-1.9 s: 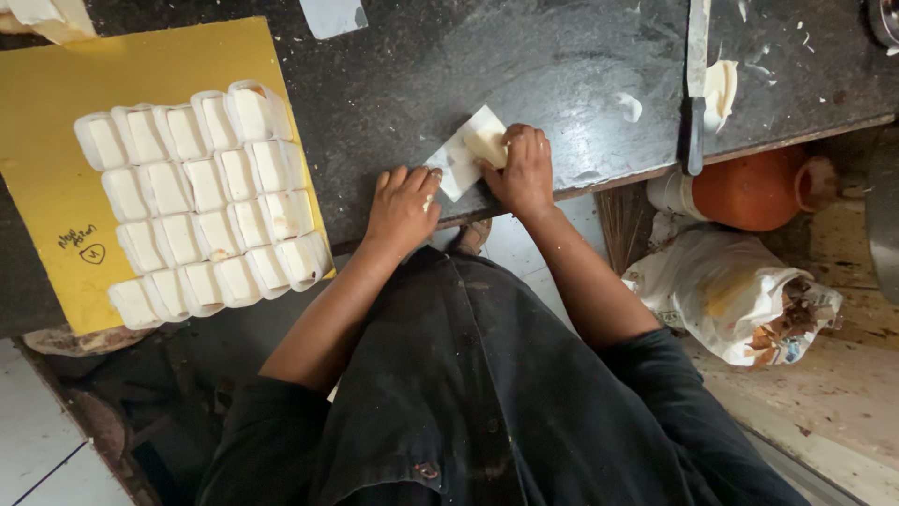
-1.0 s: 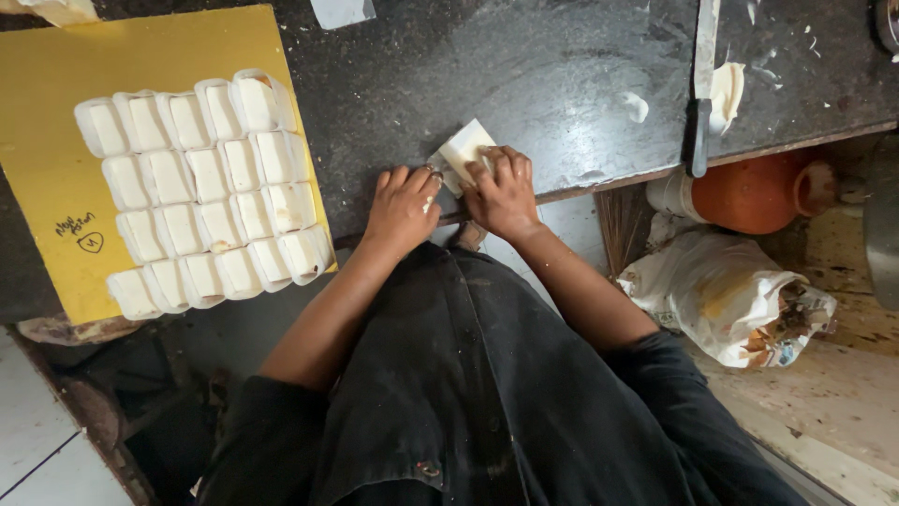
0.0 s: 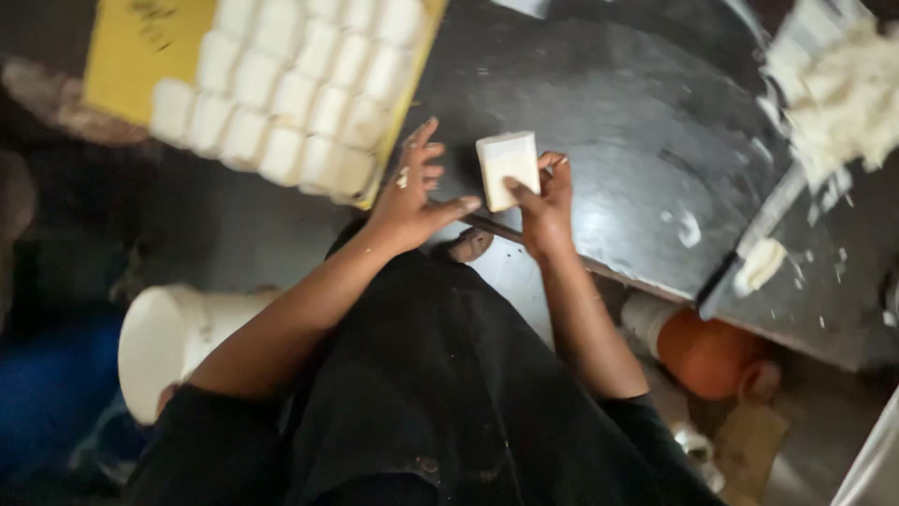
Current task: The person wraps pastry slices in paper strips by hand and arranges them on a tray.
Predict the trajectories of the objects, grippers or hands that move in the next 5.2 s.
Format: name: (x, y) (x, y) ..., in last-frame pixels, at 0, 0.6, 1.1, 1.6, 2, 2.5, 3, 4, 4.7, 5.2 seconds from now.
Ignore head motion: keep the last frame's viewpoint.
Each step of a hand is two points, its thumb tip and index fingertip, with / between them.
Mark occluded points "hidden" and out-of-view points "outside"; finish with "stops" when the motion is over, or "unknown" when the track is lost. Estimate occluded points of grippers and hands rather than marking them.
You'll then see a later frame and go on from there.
paper-wrapped pastry slice: (507, 170) (191, 61) (167, 67) (137, 78) stops
palette knife with black handle: (754, 235) (754, 235) (754, 235) (754, 235) (754, 235) (723, 211) (714, 294) (630, 260) (609, 268) (603, 193)
white paper strip: hidden hidden hidden hidden (483, 52) (544, 139) (544, 151) (536, 151) (562, 162) (551, 164)
left hand: (469, 204)/(428, 122) (173, 70)/outside outside (345, 122)/(338, 22) (419, 138)/(424, 101) (508, 192)/(525, 166) (506, 195)/(525, 163) (502, 188)/(519, 166) (489, 188)/(509, 174) (485, 193)/(495, 181)
right hand: (510, 179)/(537, 162) (304, 41)/outside (339, 65)/(358, 32) (371, 27)/outside (430, 151)/(428, 130) (696, 260)/(729, 248) (700, 331)/(691, 328) (630, 308)/(644, 277) (620, 313)/(608, 314) (602, 234)/(612, 208)

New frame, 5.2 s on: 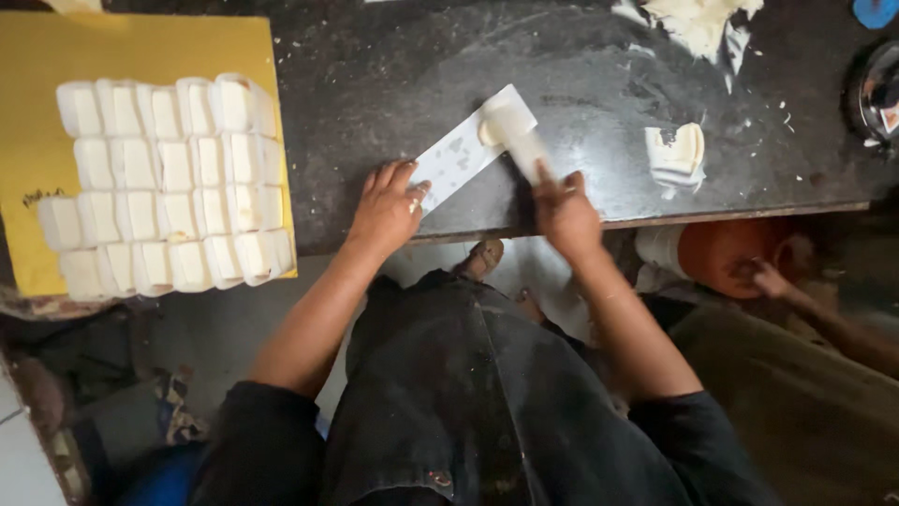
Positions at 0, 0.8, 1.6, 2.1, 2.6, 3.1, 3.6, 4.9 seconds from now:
cream-topped pastry slice: hidden hidden hidden hidden outside (454, 72) (502, 100) (444, 139)
palette knife with black handle: (531, 157) (456, 218) (643, 158) (592, 142) stops
white paper strip: (466, 150) (480, 147) (466, 140) (338, 178) (338, 178) (354, 130) (435, 146) (404, 163)
left hand: (418, 199)/(424, 185) (420, 231)/(421, 208) (424, 196)/(410, 171) (238, 212)/(192, 168) (112, 240)/(65, 198) (330, 173)/(313, 144) (373, 173)/(367, 148) (371, 172)/(362, 143)
right hand: (542, 196)/(543, 168) (473, 258)/(461, 225) (662, 127)/(699, 126) outside outside (465, 80)/(501, 13) (501, 115)/(531, 65) (446, 157)/(464, 136)

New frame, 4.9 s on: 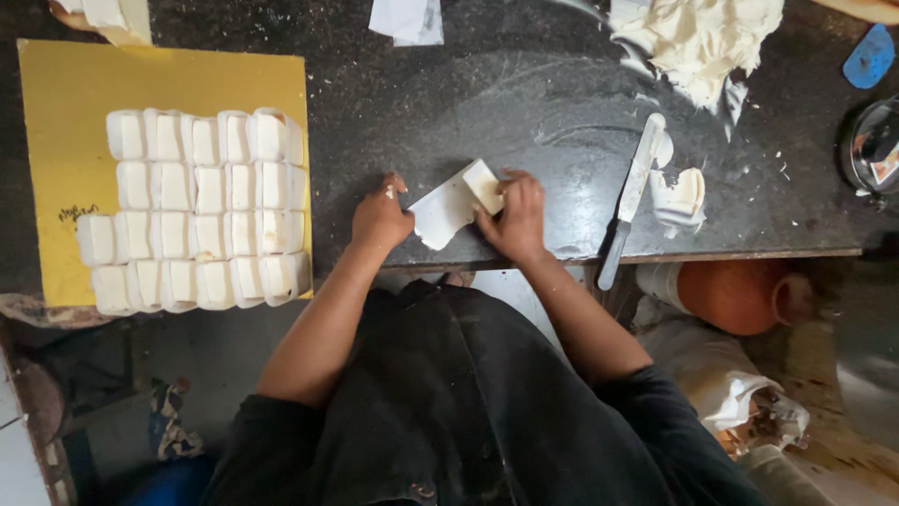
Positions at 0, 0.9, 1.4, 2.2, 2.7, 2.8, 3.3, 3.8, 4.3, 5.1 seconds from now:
cream-topped pastry slice: (483, 187) (462, 199) (447, 188) (440, 184) (419, 220) (409, 223) (315, 225) (43, 147) (123, 177) (68, 189)
white paper strip: (445, 209) (438, 216) (433, 210) (427, 207) (413, 226) (403, 221) (311, 222) (31, 149) (109, 178) hidden
left hand: (407, 213)/(400, 186) (416, 215)/(406, 191) (410, 216)/(394, 191) (411, 220)/(393, 194) (395, 236)/(383, 208) (385, 244)/(370, 213) (321, 253)/(266, 219) (92, 143)/(4, 125) (116, 154)/(135, 121) (386, 134)/(380, 98)
right hand: (484, 204)/(504, 186) (459, 215)/(484, 187) (445, 208)/(469, 159) (446, 213)/(467, 153) (429, 239)/(435, 204) (421, 257)/(421, 216) (339, 246)/(343, 169) (209, 183)/(199, 110) (236, 170)/(245, 108) (620, 105)/(688, 96)

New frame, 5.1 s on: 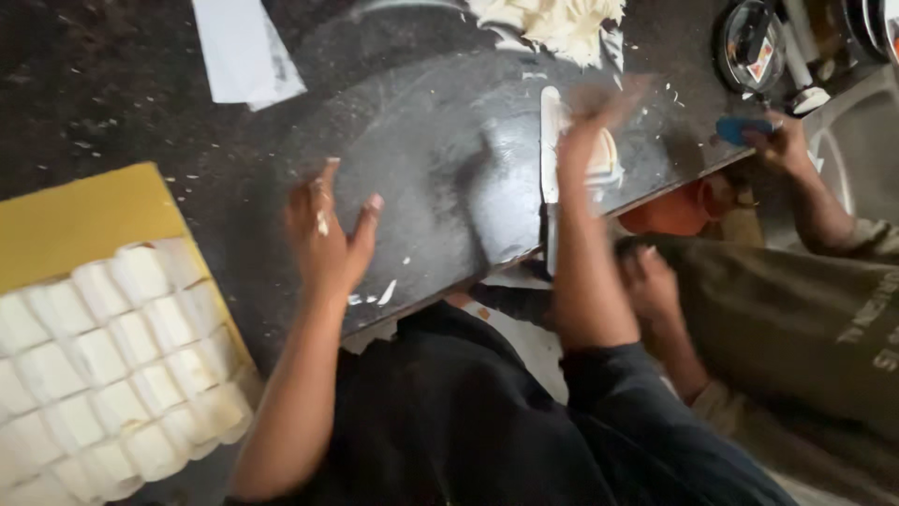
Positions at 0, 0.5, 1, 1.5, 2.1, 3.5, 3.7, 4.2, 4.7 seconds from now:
cream-topped pastry slice: (27, 395) (3, 420) stops
palette knife with black handle: (549, 180) (549, 180) (549, 180) (549, 180) (549, 180) (579, 181) (580, 166) (583, 150) (446, 317)
white paper strip: hidden (287, 30) (303, 37) (317, 108) (339, 136) (437, 255) (410, 228) (375, 208) (349, 184)
grease-stained paper strip: (274, 67) (254, 50) (234, 32) (269, 59) (180, 173) stops
left hand: (364, 207)/(340, 168) (376, 201)/(336, 172) (329, 169)/(292, 154) (312, 152)/(306, 140) (322, 174)/(334, 173) (376, 255)/(373, 216) (359, 234)/(350, 197) (330, 246)/(308, 213) (302, 241)/(269, 210)
right hand: (566, 92)/(625, 64) (310, 120)/(304, 58) (294, 98)/(293, 87) (363, 173)/(363, 170) (367, 201)/(363, 194) (570, 219)/(589, 185) (573, 207)/(588, 177) (576, 186)/(586, 175) (475, 336)/(460, 299)

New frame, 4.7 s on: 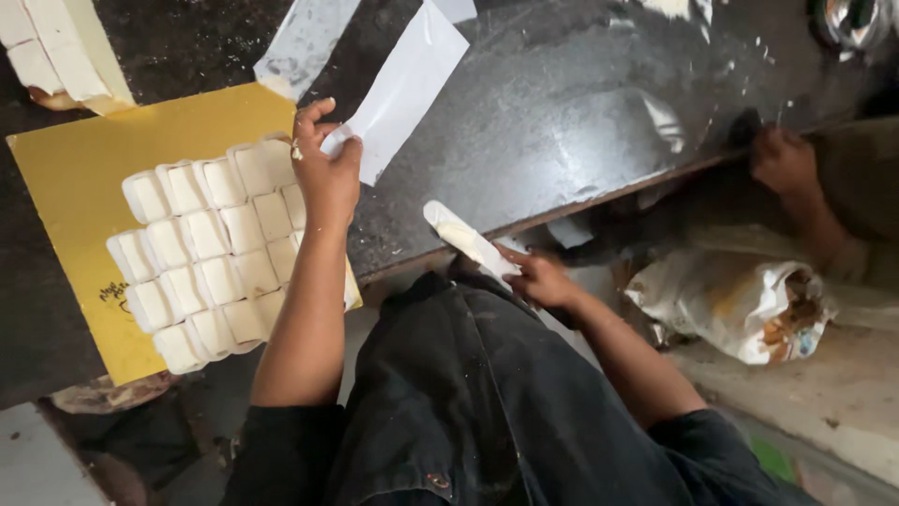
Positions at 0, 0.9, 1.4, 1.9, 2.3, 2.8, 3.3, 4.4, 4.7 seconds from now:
palette knife with black handle: (485, 253) (437, 191) (522, 228) (505, 251) (566, 191) (581, 177) (560, 215) (441, 150) (458, 134)
white paper strip: (405, 91) (359, 118) (409, 132) (425, 125) (416, 123) (418, 126) (420, 124) (412, 144) (412, 139)
left hand: (356, 147)/(330, 110) (318, 174)/(284, 147) (363, 174)/(343, 145) (390, 181)/(386, 152) (385, 190)/(387, 165) (391, 195)/(390, 165) (398, 196)/(392, 162) (397, 216)/(383, 187) (395, 225)/(376, 197)
right hand: (512, 276)/(500, 239) (475, 232)/(463, 203) (528, 261)/(516, 230) (532, 285)/(530, 255) (567, 227)/(573, 197) (593, 226)/(587, 194) (572, 236)/(571, 245) (474, 188)/(458, 162) (481, 183)/(468, 154)

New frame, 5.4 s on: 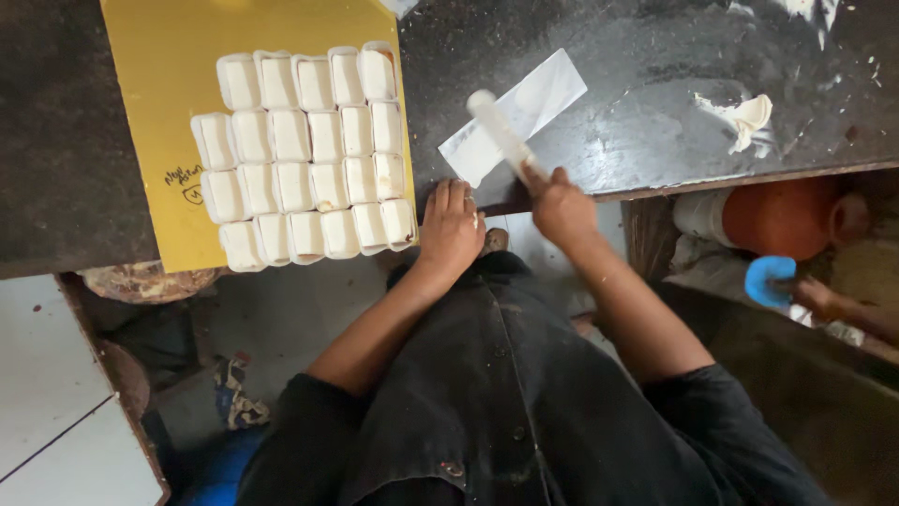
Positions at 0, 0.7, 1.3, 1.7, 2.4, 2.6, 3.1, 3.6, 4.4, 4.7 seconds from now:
cream-topped pastry slice: hidden hidden hidden hidden (556, 86) (554, 77) (558, 83) (553, 80) (506, 108) (498, 104)
palette knife with black handle: (511, 146) (658, 49) (658, 94) stops
white paper strip: (514, 117) (484, 119) (484, 119) (484, 119) (484, 119) (484, 119) (490, 120) (490, 116) (468, 136) (464, 140)
left hand: (480, 215)/(465, 185) outside outside unknown
right hand: (542, 192)/(527, 167) (630, 66)/(654, 31) (558, 117)/(585, 85) (575, 102)/(623, 57) (554, 120)/(587, 49) (545, 104)/(591, 56) (559, 100)/(606, 53) (559, 86)/(574, 75) (498, 130)/(526, 87) (491, 127)/(530, 79)

